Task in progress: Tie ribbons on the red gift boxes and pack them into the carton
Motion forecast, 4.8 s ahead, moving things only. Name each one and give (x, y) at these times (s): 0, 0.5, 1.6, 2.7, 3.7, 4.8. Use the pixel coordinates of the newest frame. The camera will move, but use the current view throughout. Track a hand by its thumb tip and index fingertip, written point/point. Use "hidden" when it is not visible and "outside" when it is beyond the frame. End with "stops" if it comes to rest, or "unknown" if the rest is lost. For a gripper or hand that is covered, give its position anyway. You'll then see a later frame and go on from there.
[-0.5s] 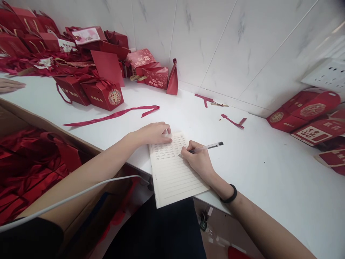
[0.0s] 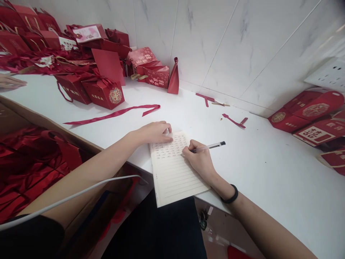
clear pen with black ends: (204, 148) (204, 147) (234, 141) (216, 145) (239, 147) (239, 148)
red gift box with ribbon bow: (105, 93) (105, 93) (105, 93) hidden (194, 128) (192, 130)
right hand: (186, 149)/(195, 154) (186, 148)/(194, 154) (214, 127)/(208, 134) (202, 129)/(199, 133) (218, 128)/(211, 134) (216, 128)/(212, 134)

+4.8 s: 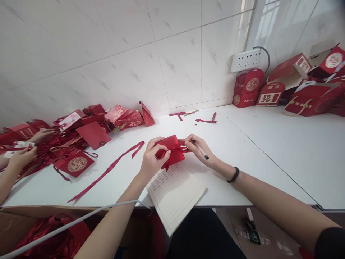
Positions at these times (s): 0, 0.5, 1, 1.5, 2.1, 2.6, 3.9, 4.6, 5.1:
clear pen with black ends: (201, 150) (193, 163) stops
red gift box with ribbon bow: (171, 151) (172, 152) (172, 153) (168, 147) (164, 146) (172, 147) (170, 147) stops
left hand: (168, 151)/(167, 152) (169, 151)/(169, 153) (169, 151)/(170, 152) (164, 145)/(165, 146) (159, 144)/(160, 144) (168, 149)/(171, 149) (168, 147)/(168, 148) stops
right hand: (185, 142)/(187, 146) (190, 143)/(184, 142) (181, 145)/(187, 152) (183, 151)/(188, 155) (194, 147)/(200, 152) (170, 165)/(167, 166) (171, 168)/(170, 171) (168, 182)/(172, 184) (177, 159)/(172, 157)

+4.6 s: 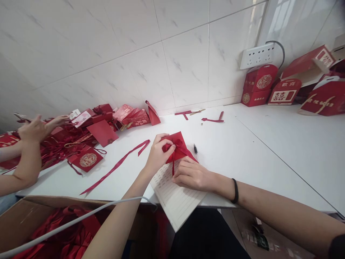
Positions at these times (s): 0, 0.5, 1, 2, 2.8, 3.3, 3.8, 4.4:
left hand: (172, 145)/(173, 146) (172, 146)/(173, 147) (174, 151)/(174, 151) (175, 149)/(175, 150) (180, 154)/(180, 153) (179, 151)/(180, 152) (175, 147)/(176, 148) (170, 148)/(168, 147)
right hand: (173, 179)/(177, 182) (182, 157)/(177, 155) (185, 151)/(185, 152) (187, 142)/(187, 144) (185, 142)/(182, 144) (187, 146)/(186, 143) (182, 145)/(192, 150) (184, 141)/(192, 148)

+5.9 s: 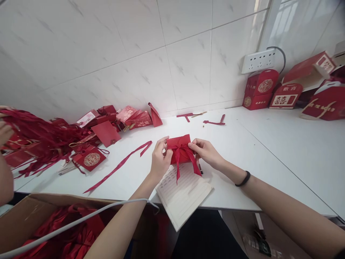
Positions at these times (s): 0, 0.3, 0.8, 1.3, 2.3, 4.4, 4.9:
red gift box with ribbon bow: (179, 150) (179, 150) (179, 150) (179, 149) (180, 151) outside outside
left hand: (168, 149)/(171, 149) (172, 147)/(171, 152) (170, 144)/(169, 151) (169, 145)/(170, 150) (168, 144)/(173, 144) outside unknown

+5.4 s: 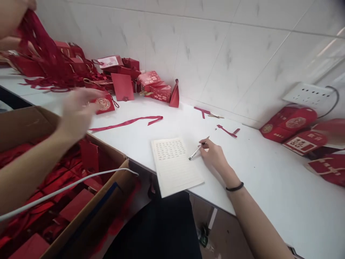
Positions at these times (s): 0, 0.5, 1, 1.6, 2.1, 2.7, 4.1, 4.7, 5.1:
clear pen with black ends: (199, 148) (212, 148) (202, 151) (201, 149) (201, 149) (202, 148) (198, 160) stops
red gift box with bow and cord handles: (103, 104) (103, 104) (103, 104) (103, 104) (103, 104) (103, 104) (103, 104) (94, 98) (93, 92)
right hand: (202, 148)/(199, 144) (202, 137)/(199, 145) (183, 146)/(189, 154) (186, 150)/(192, 155) (186, 150)/(193, 155) (187, 149)/(194, 154) (202, 146)/(198, 144) stops

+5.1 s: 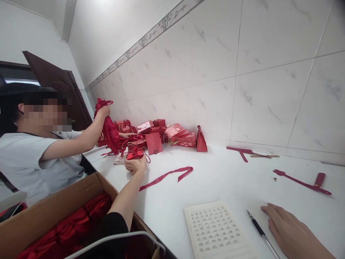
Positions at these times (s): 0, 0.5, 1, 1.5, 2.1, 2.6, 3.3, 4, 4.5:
red gift box with bow and cord handles: (135, 153) (201, 165) (238, 205) (239, 201) (239, 202) (243, 205) (242, 205) (241, 200) (243, 204)
left hand: (144, 155)/(126, 157) (201, 184)/(187, 155) (235, 234)/(218, 173) (221, 180)/(226, 170) (237, 203)/(240, 188) (242, 209)/(241, 206) (238, 199)/(238, 201) (239, 196)/(240, 199) (239, 199)/(241, 202)
right hand: (271, 220)/(261, 211) (267, 211)/(258, 205) (268, 205)/(267, 211) (269, 203)/(268, 211) (270, 205)/(266, 210) (274, 205)/(271, 214) (271, 207)/(269, 217) (264, 219)/(285, 236) (272, 227)/(295, 243)

